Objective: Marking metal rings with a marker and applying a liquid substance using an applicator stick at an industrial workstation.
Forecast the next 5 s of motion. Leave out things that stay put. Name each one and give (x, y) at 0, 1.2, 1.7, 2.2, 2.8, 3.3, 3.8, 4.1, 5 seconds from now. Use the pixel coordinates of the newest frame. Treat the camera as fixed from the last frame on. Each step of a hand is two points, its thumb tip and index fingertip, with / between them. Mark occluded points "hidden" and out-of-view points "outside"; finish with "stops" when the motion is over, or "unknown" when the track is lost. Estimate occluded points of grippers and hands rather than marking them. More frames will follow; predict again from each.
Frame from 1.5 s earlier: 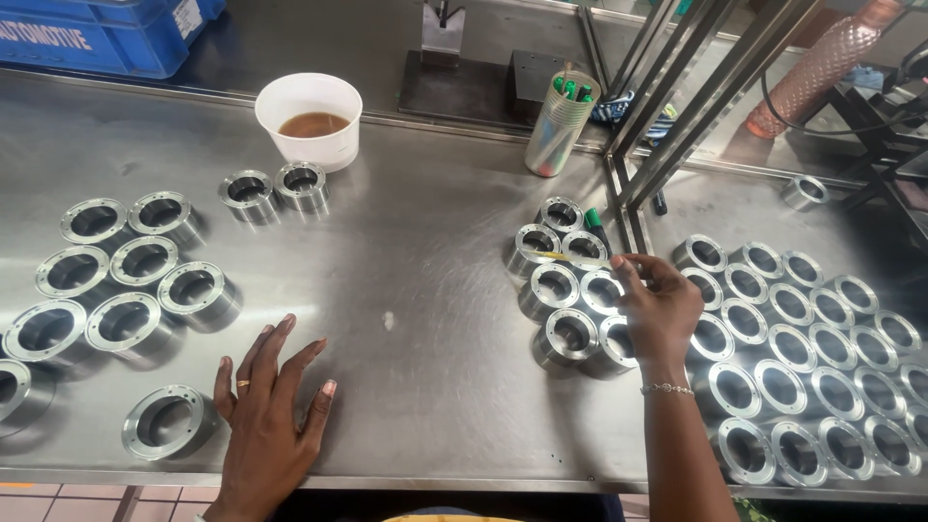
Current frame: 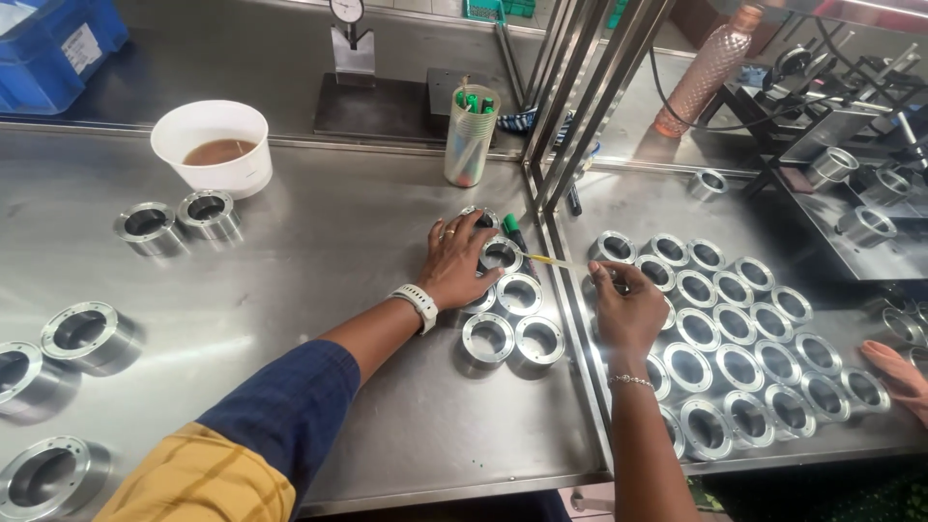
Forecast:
thin yellow-tipped applicator stick: (563, 264) (554, 285) (540, 261) (534, 260) (609, 294) (397, 322) (368, 301) (362, 302) (335, 306)
shiny metal ring: (477, 220) (477, 220) (477, 220) (477, 220) (445, 212) (227, 241) (219, 245) (218, 246) (207, 250)
shiny metal ring: (500, 257) (504, 264) (503, 262) (500, 262) (453, 253) (266, 268) (256, 269) (256, 269) (251, 275)
shiny metal ring: (476, 299) (476, 299) (476, 299) (476, 299) (434, 299) (309, 312) stops
left hand: (501, 274)/(495, 230) (496, 291)/(511, 243) (496, 289)/(508, 242) (495, 288)/(507, 242) (455, 275)/(458, 229) (303, 280)/(262, 241) (304, 281)/(261, 243) (305, 280)/(265, 243) (291, 276)/(275, 242)
right hand: (591, 263)/(602, 264) (581, 286)/(591, 284) (565, 261)/(575, 260) (559, 257)/(569, 258) (653, 307)/(663, 305) (437, 318)/(447, 311) (393, 297)/(411, 293) (387, 297)/(406, 292) (363, 303)/(378, 295)

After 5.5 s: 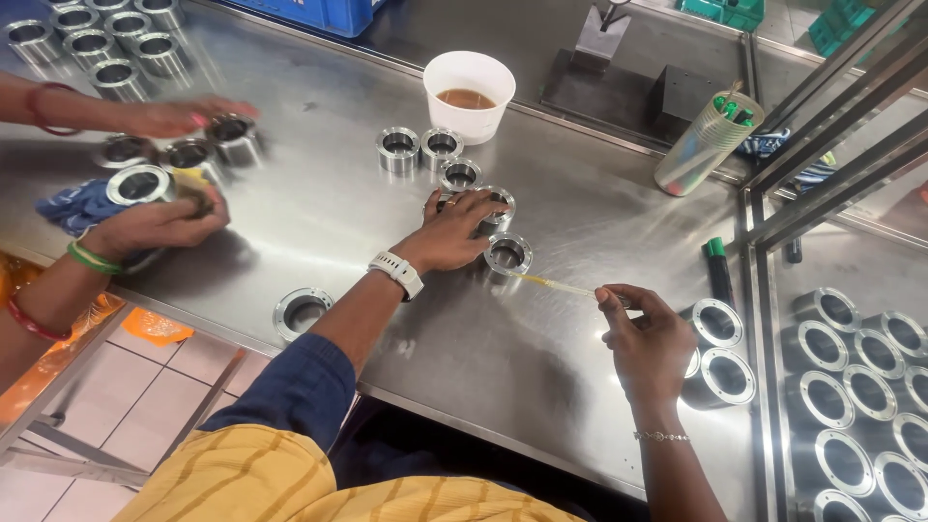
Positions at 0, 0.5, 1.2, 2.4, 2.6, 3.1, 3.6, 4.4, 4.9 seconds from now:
thin yellow-tipped applicator stick: (568, 289) (604, 269) (705, 334) (645, 307) (570, 284) (568, 284) (556, 268) (538, 270) (534, 287)
shiny metal ring: (460, 177) (460, 177) (260, 155) (193, 153) (193, 153) (193, 153) (193, 153) hidden hidden
shiny metal ring: hidden (424, 218) hidden (166, 193) stops
shiny metal ring: (494, 207) hidden hidden (255, 161) (255, 161) (255, 161) (255, 161) (255, 161) hidden
shiny metal ring: (508, 258) (500, 252) hidden (227, 202) stops
shiny metal ring: (712, 323) (712, 323) (712, 323) (511, 245) (452, 220) (422, 210) stops
shiny metal ring: (687, 360) (687, 360) (687, 360) (494, 269) (441, 259) (432, 255) (426, 258) stops
shiny metal ring: (724, 378) (724, 378) (724, 378) (518, 293) (484, 270) stops
left hand: (484, 245)/(507, 208) (512, 274)/(520, 228) (333, 214)/(339, 168) (514, 290)/(514, 240) (472, 271)/(465, 216) (424, 315)/(417, 263) (428, 287)/(415, 230) stops
right hand: (598, 294)/(611, 291) (645, 286)/(653, 285) (763, 364)/(759, 358) (707, 328)/(706, 327) (619, 289)/(622, 290) (611, 289)/(621, 291) (595, 273)/(605, 275) (572, 272)/(583, 272) (567, 291)/(580, 288)

